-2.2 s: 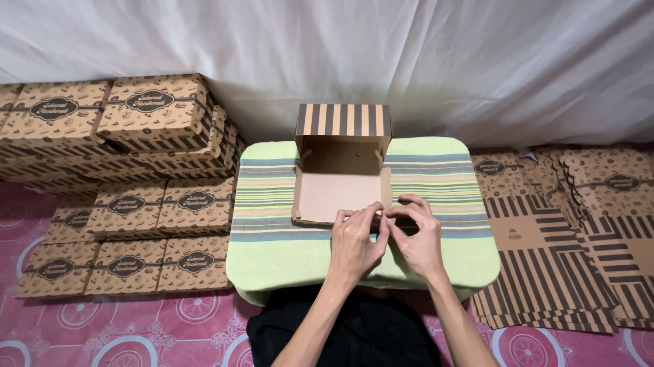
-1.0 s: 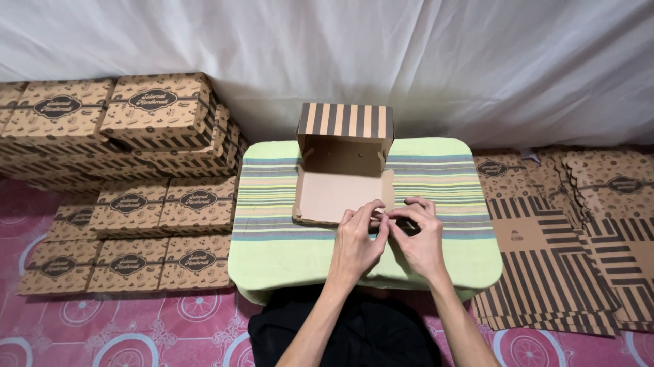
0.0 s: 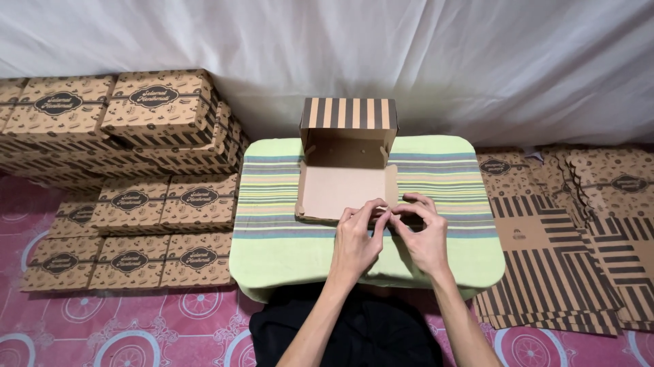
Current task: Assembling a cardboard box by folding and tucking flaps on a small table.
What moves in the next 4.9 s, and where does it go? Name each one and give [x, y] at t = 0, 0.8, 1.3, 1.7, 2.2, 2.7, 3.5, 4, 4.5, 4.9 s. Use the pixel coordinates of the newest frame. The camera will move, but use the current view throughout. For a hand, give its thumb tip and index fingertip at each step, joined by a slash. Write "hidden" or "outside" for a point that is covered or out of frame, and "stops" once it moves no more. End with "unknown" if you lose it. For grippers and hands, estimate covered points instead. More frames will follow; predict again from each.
brown cardboard box with black stripes and printed lid: [347, 162] [348, 163] [348, 163] [348, 162] [346, 165] [344, 166] [356, 164] [356, 150] [386, 151] [374, 146]
left hand: [388, 214]/[387, 208] [384, 216]/[385, 200] [385, 219]/[386, 201] [386, 220]/[388, 205] [380, 221]/[373, 173] [376, 220]/[376, 182] [314, 215]/[305, 178] [350, 219]/[354, 211] [307, 188]/[294, 160] [331, 199]/[313, 168]
right hand: [388, 220]/[392, 214] [391, 222]/[391, 214] [389, 222]/[389, 215] [390, 221]/[389, 210] [387, 220]/[382, 214] [387, 222]/[381, 220] [402, 216]/[397, 206] [387, 233]/[378, 195] [431, 201]/[448, 169] [453, 131]/[456, 114]

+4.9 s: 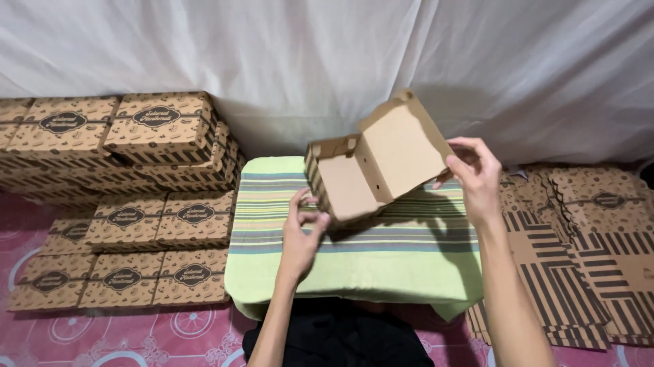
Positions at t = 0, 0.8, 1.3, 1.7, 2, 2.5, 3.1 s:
brown cardboard box with black stripes and printed lid: [372, 168] [354, 189] [362, 189] [375, 193] [368, 192] stops
left hand: [330, 218]/[312, 188] [342, 222]/[300, 178] [335, 217]/[308, 188] [335, 222]/[334, 192] [332, 221]/[334, 198] [329, 221]/[330, 199] [316, 226]/[326, 204]
right hand: [446, 155]/[448, 139] [395, 210]/[391, 181] [405, 206]/[398, 182] [420, 226]/[415, 197] [405, 226]/[409, 197] [403, 222]/[406, 198] [407, 212]/[404, 199]

